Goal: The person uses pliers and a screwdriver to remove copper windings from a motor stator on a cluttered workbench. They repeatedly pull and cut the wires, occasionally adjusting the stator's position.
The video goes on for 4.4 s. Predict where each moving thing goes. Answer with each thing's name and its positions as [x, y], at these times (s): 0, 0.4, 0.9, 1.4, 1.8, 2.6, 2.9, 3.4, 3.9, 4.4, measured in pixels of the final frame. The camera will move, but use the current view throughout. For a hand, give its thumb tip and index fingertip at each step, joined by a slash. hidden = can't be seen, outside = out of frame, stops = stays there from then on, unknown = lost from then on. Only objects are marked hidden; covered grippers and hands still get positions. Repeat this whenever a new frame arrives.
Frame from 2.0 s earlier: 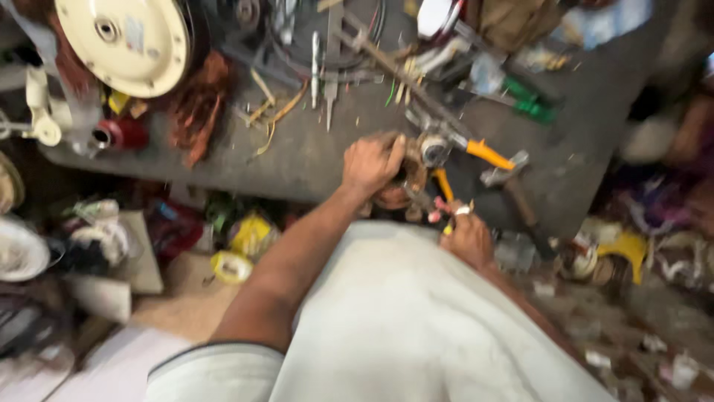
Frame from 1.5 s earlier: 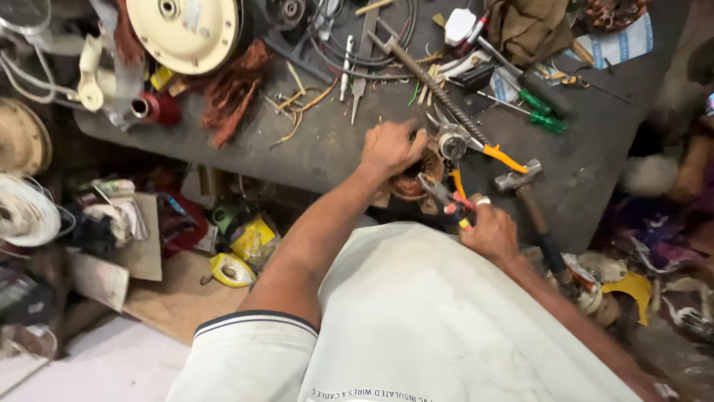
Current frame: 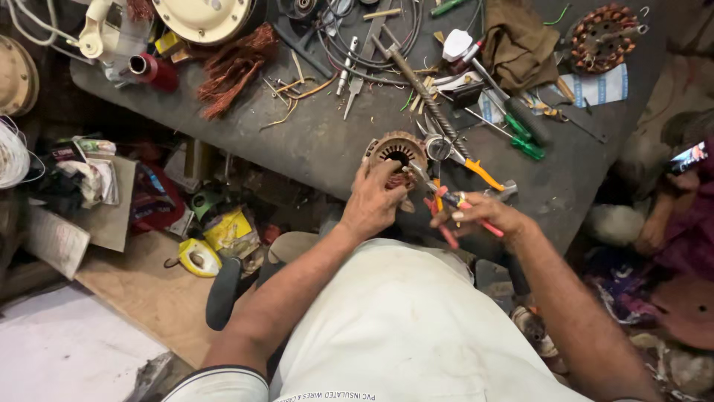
motor stator: [396, 163] [398, 164] [391, 172] [385, 160] [384, 172] [378, 164] [378, 170] [372, 192] [376, 168] [368, 177]
red-handled pliers: [444, 201] [442, 198] [422, 205] [406, 214] [410, 221] [393, 220] [393, 220] [397, 232] [408, 212] [417, 227]
left hand: [397, 198]/[404, 189] [393, 196]/[394, 182] [397, 129]/[389, 138] [389, 136]/[389, 135] [391, 138]/[387, 143] [387, 154]/[388, 148] [387, 161]/[385, 152] [390, 158]/[380, 161] [389, 209]/[376, 173] [383, 203]/[375, 192]
right hand: [456, 214]/[430, 206] [448, 229]/[441, 220] [440, 229]/[444, 211] [409, 234]/[429, 220] [420, 242]/[428, 229] [402, 251]/[413, 231] [406, 242]/[416, 228] [404, 242]/[420, 228] [417, 250]/[420, 232] [435, 221]/[411, 222]

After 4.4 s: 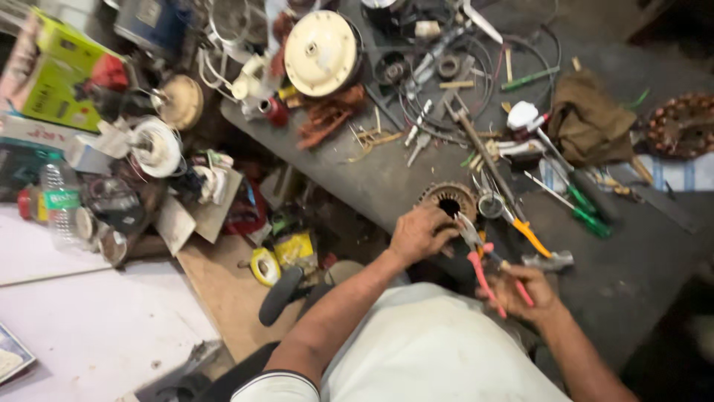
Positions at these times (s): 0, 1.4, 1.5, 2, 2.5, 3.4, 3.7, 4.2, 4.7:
motor stator: [447, 209] [431, 203] [432, 203] [426, 198] [425, 201] [429, 200] [435, 203] [434, 208] [424, 199]
red-handled pliers: [486, 261] [462, 243] [462, 242] [454, 246] stops
wooden drawer: hidden hidden hidden [405, 264] [425, 291] [432, 303] stops
black smartphone: hidden hidden hidden hidden hidden hidden [468, 316] [577, 185] hidden
left hand: [456, 234]/[451, 224] [457, 176]/[449, 177] [457, 175]/[449, 176] [450, 175]/[441, 175] [450, 176]/[440, 175] [456, 174]/[448, 173] [459, 177]/[449, 175] [456, 187]/[447, 185] [445, 178]/[436, 176]
right hand: [504, 262]/[480, 259] [470, 258]/[488, 248] [467, 250]/[493, 238] [449, 289]/[449, 273] [446, 294]/[438, 292] [440, 281]/[461, 291] [455, 315]/[484, 332] [552, 206]/[626, 199] [575, 217]/[613, 203]

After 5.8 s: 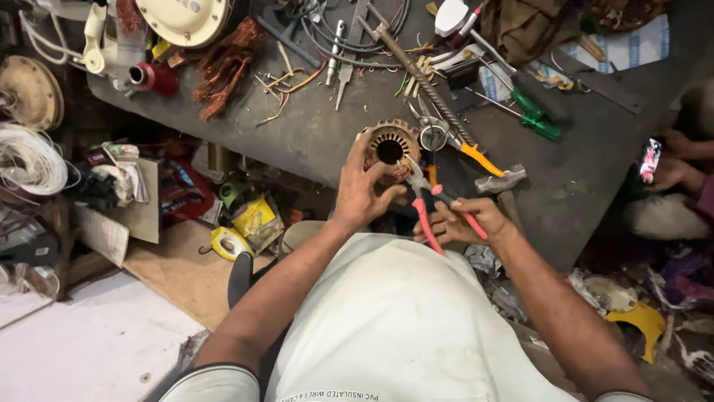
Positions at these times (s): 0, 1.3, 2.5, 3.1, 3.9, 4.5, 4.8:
motor stator: [389, 153] [369, 145] [379, 157] [386, 150] [389, 154] [381, 159] [384, 156]
red-handled pliers: [433, 202] [412, 199] [496, 182] stops
left hand: [403, 192]/[394, 167] [390, 114]/[383, 119] [398, 183]/[390, 168] [399, 181]/[394, 165] [404, 185]/[398, 166] [390, 205]/[379, 158] [406, 184]/[393, 160]
right hand: [456, 202]/[437, 210] [397, 206]/[412, 193] [409, 173]/[400, 162] [413, 168]/[410, 159] [510, 231]/[512, 212] [400, 173]/[393, 160] [403, 170]/[402, 163]

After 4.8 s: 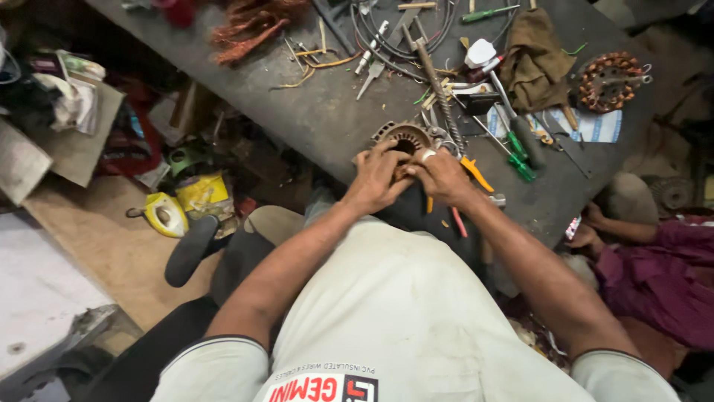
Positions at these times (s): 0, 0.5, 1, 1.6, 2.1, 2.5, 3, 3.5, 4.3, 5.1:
motor stator: [402, 151] [408, 154] [394, 145] [387, 131] [385, 133] [382, 136] [382, 135] [387, 147] [384, 142] [388, 138]
twisted length of copper winding: [404, 172] [407, 179] [416, 171] [413, 170] [407, 170] [424, 162] [418, 157] [424, 168] [418, 160] [418, 161]
left hand: [413, 182]/[410, 156] [408, 182]/[411, 169] [410, 174]/[417, 162] [406, 174]/[407, 168] [407, 172]/[412, 174] [408, 168]/[425, 170] [409, 161]/[414, 174] [417, 159]/[400, 173] [421, 154]/[403, 167] [422, 141]/[414, 165]
right hand: [412, 170]/[413, 163] [409, 178]/[411, 163] [429, 170]/[425, 181] [421, 170]/[424, 173] [413, 173]/[419, 159] [418, 180]/[447, 153] [421, 164]/[423, 143] [434, 159]/[443, 147] [426, 155]/[427, 153] [426, 182]/[425, 187]

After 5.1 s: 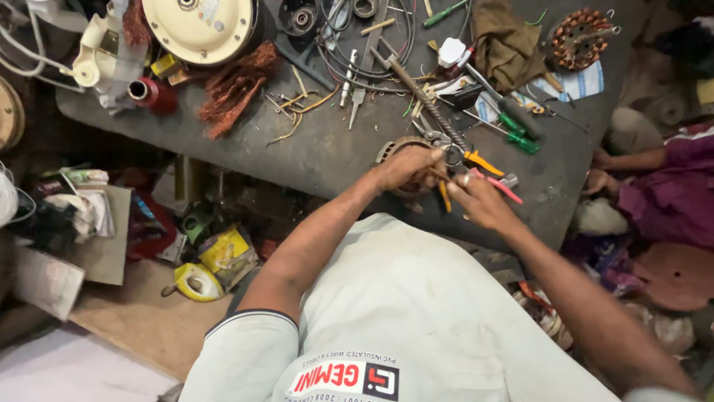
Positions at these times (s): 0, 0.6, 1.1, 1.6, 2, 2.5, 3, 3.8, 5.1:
motor stator: [407, 164] [402, 166] [398, 163] [393, 160] [392, 161] [396, 160] [396, 163] [406, 162] [401, 156]
twisted length of copper winding: [440, 174] [446, 177] [428, 188] [421, 183] [429, 188] [426, 176] [414, 203] [421, 212] [415, 79]
left hand: [440, 158]/[438, 179] [444, 179]/[431, 185] [418, 190]/[422, 178] [421, 195]/[421, 186] [418, 195]/[410, 186] [427, 187]/[424, 183] [412, 194]/[423, 177] [420, 204]/[420, 192] [403, 130]/[396, 126]
right hand: [452, 188]/[452, 193] [431, 204]/[439, 174] [434, 197]/[437, 199] [413, 207]/[424, 182] [433, 207]/[431, 194] [427, 208]/[429, 175] [413, 210]/[407, 214] [435, 214]/[427, 225] [464, 220]/[470, 205]

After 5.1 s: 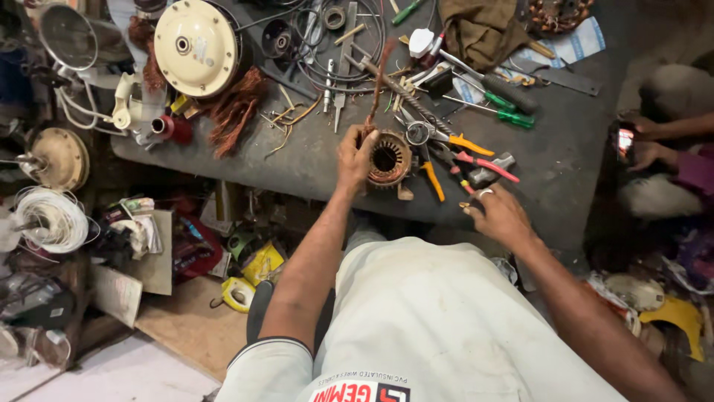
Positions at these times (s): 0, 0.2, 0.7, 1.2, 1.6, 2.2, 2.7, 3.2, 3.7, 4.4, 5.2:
motor stator: [386, 159] [381, 165] [385, 159] [383, 157] [391, 155] [391, 152] [379, 164] [383, 166] [385, 165] [379, 173] [382, 162]
long green-handled screwdriver: [493, 112] [493, 112] [493, 112] [493, 112] [493, 112] [484, 115] [484, 190] [409, 187] [450, 183] [415, 222] hidden
twisted length of copper winding: [377, 87] [391, 110] [322, 101] [339, 87] [344, 84] [341, 78] [333, 88] [335, 90] [339, 90] [337, 100] [335, 92]
left hand: [376, 134]/[372, 132] [374, 148]/[366, 142] [350, 135]/[352, 139] [381, 161]/[380, 159] [381, 162]/[382, 154] [366, 148]/[375, 128] [377, 124]/[373, 125] [382, 130]/[374, 127] [381, 125]/[377, 128] [376, 126]/[371, 131] [386, 173]/[375, 126]
right hand: [464, 211]/[470, 195] [438, 201]/[451, 174] [435, 193]/[448, 160] [454, 175]/[466, 152] [445, 181]/[463, 151] [500, 127]/[508, 110] [503, 207]/[503, 193] [422, 209]/[425, 206] [457, 187]/[459, 182] [423, 234]/[427, 225] [464, 166]/[471, 145]

